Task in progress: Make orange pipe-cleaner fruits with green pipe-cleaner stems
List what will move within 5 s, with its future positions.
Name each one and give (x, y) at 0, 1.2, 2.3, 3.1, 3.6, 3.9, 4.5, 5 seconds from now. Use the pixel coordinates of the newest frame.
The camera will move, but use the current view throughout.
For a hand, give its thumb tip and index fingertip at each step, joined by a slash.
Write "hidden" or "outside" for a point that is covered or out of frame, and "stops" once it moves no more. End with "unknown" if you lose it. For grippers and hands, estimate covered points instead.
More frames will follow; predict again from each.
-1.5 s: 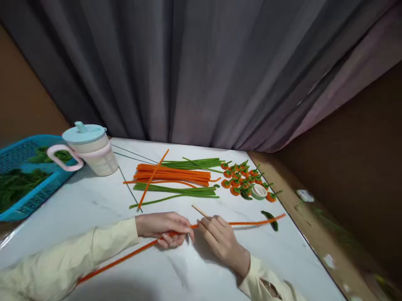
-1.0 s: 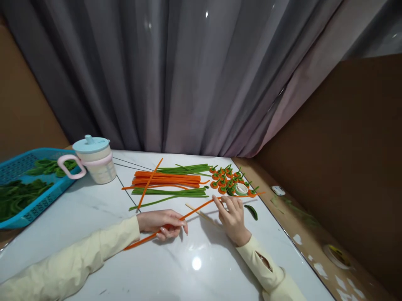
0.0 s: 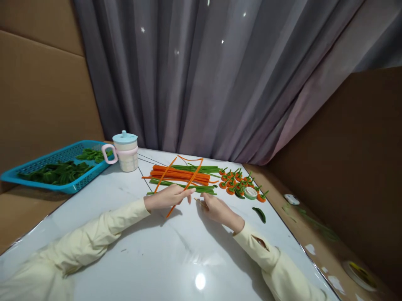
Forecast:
long orange pipe cleaner: (199, 166) (183, 142) (183, 143) (197, 168) (197, 170) (196, 171) (188, 172) (194, 200)
wooden stick: (201, 201) (206, 197) (209, 192) (212, 187) (210, 186) (210, 185) (209, 188) (210, 191)
left hand: (196, 190)/(190, 204) (204, 183)/(197, 190) (204, 196)/(205, 197) (202, 193)/(209, 188) (200, 191)/(206, 185) (200, 189)/(205, 185) (200, 190)/(206, 191) (203, 189)/(202, 193)
right hand: (206, 207)/(202, 203) (199, 212)/(202, 212) (203, 194)/(213, 205) (204, 190)/(217, 201) (203, 189)/(213, 201) (203, 189)/(212, 200) (204, 192)/(213, 203) (204, 193)/(212, 206)

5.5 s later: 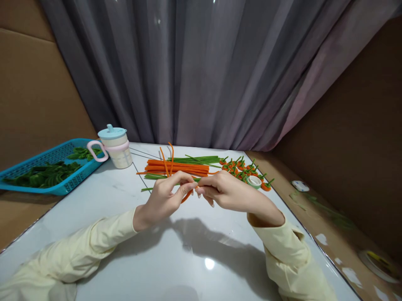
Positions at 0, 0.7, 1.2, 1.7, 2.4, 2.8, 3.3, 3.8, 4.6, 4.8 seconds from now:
long orange pipe cleaner: (185, 198) (173, 159) (175, 156) (175, 156) (184, 190) (182, 194) (181, 197) (181, 198) (174, 189) (173, 187)
wooden stick: (197, 186) hidden hidden hidden hidden hidden hidden hidden (214, 164) (214, 163)
left hand: (193, 183)/(193, 187) (195, 180)/(194, 185) (193, 180)/(193, 188) (193, 182)/(193, 191) (191, 177)/(191, 178) (192, 176)/(193, 175) (192, 176)/(193, 176) (194, 175)/(193, 175) (188, 164)/(188, 166) (186, 163)/(186, 166)
right hand: (200, 190)/(205, 202) (194, 187)/(204, 197) (197, 188)/(202, 195) (195, 189)/(205, 200) (203, 185)/(199, 190) (199, 183)/(197, 185) (195, 183)/(197, 184) (194, 181)/(197, 182) (183, 179)/(191, 195) (179, 178)/(175, 182)

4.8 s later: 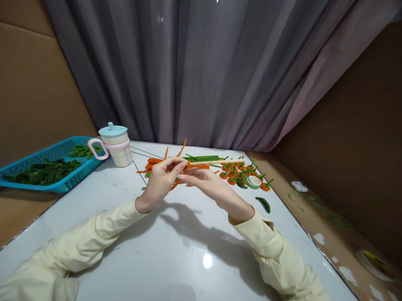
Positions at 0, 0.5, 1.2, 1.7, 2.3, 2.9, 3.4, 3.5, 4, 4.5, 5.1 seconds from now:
long orange pipe cleaner: (175, 186) (186, 189) (194, 183) (195, 173) (224, 212) (203, 193) (202, 194) (203, 193) (201, 190) (204, 195) (207, 204)
wooden stick: (215, 162) (212, 161) (213, 160) (209, 162) (203, 184) hidden hidden hidden hidden (213, 201) (232, 218)
left hand: (188, 162)/(187, 164) (185, 162)/(189, 160) (185, 164)/(189, 164) (187, 168)/(192, 166) (191, 179)/(197, 184) (201, 184)/(195, 200) (200, 188)/(196, 191) (201, 187)/(196, 188) (200, 183)/(196, 185) (201, 192)/(198, 199) (202, 203)/(203, 200)
right hand: (180, 176)/(177, 181) (187, 169)/(183, 166) (186, 170)/(185, 179) (200, 177)/(199, 187) (202, 175)/(207, 184) (216, 195)/(207, 202) (220, 195)/(210, 203) (218, 194)/(211, 202) (214, 193)/(209, 199) (217, 191)/(210, 199) (215, 198)/(208, 208)

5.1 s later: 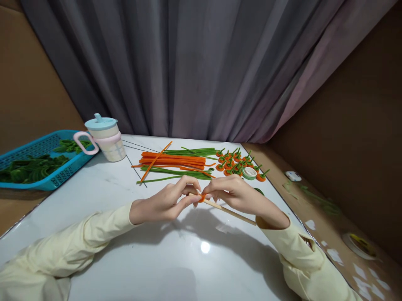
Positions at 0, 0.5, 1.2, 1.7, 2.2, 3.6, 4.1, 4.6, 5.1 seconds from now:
long orange pipe cleaner: (203, 198) (205, 215) (166, 139) (194, 225) (194, 243) (182, 193) (187, 190) (256, 208) (251, 189)
wooden stick: (229, 212) (233, 234) (132, 66) (182, 137) (195, 195) (213, 191) (208, 178) (205, 184) (202, 189)
left hand: (197, 197)/(199, 194) (196, 212)/(217, 209) (96, 92)/(102, 98) (152, 143)/(153, 148) (177, 189)/(176, 194) (170, 190)/(186, 182) (173, 193)/(190, 183) (183, 198)/(194, 196) (185, 195)/(192, 196)
right hand: (211, 192)/(203, 201) (203, 207)/(207, 210) (210, 178)/(207, 176) (235, 238)/(241, 254) (196, 185)/(196, 180) (182, 195)/(180, 207) (191, 196)/(194, 209) (211, 197)/(199, 204) (210, 190)/(200, 198)

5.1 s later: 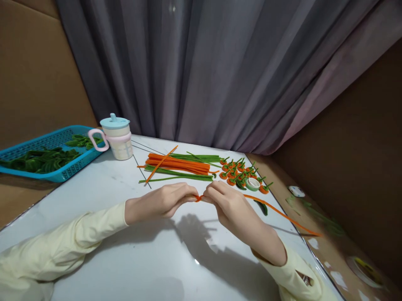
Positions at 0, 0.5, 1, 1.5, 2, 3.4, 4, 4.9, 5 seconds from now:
long orange pipe cleaner: (258, 200) (259, 215) (251, 216) (251, 215) (249, 209) (199, 213) (197, 222) (224, 228) (196, 200)
wooden stick: (210, 194) (206, 199) (205, 199) (203, 198) hidden (222, 235) (222, 237) (218, 192) (212, 186)
left hand: (192, 199)/(199, 201) (197, 202)/(201, 198) (180, 198)/(196, 207) (194, 201)/(201, 195) (198, 185)/(190, 203) (191, 211)/(194, 222) (192, 218)/(194, 224) (186, 200)/(194, 202) (186, 194)/(192, 195)
right hand: (216, 196)/(205, 203) (215, 197)/(206, 204) (211, 204)/(201, 210) (213, 199)/(204, 205) (202, 199)/(200, 197) (198, 210)/(200, 213) (198, 219)/(198, 224) (191, 204)/(189, 216) (192, 204)/(192, 217)

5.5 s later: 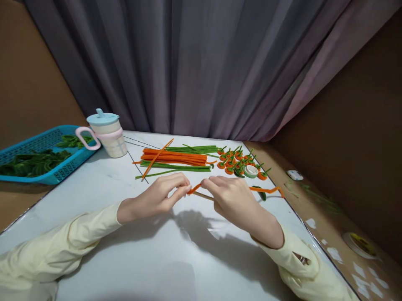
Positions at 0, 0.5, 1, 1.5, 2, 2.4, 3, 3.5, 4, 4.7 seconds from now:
long orange pipe cleaner: (196, 188) (195, 195) (189, 198) (189, 182) (197, 185) (197, 202) (186, 179) (195, 184) (195, 185) (195, 194)
wooden stick: (205, 196) (223, 214) (221, 225) (210, 172) (207, 192) (227, 219) (221, 181) (212, 185) (204, 188) (224, 211)
left hand: (189, 186)/(188, 197) (190, 194)/(192, 205) (185, 194)/(189, 202) (180, 169)/(180, 179) (188, 185)/(187, 194) (189, 203)/(196, 212) (183, 174)/(183, 184) (186, 180)/(187, 187) (189, 183)/(189, 192) (190, 194)/(201, 188)
right hand: (220, 192)/(206, 194) (198, 190)/(200, 202) (188, 197)/(194, 213) (197, 191)/(194, 197) (218, 179)/(208, 186) (201, 195)/(206, 208) (186, 186)/(186, 200) (211, 187)/(204, 191) (214, 186)/(201, 188) (204, 189)/(205, 199)

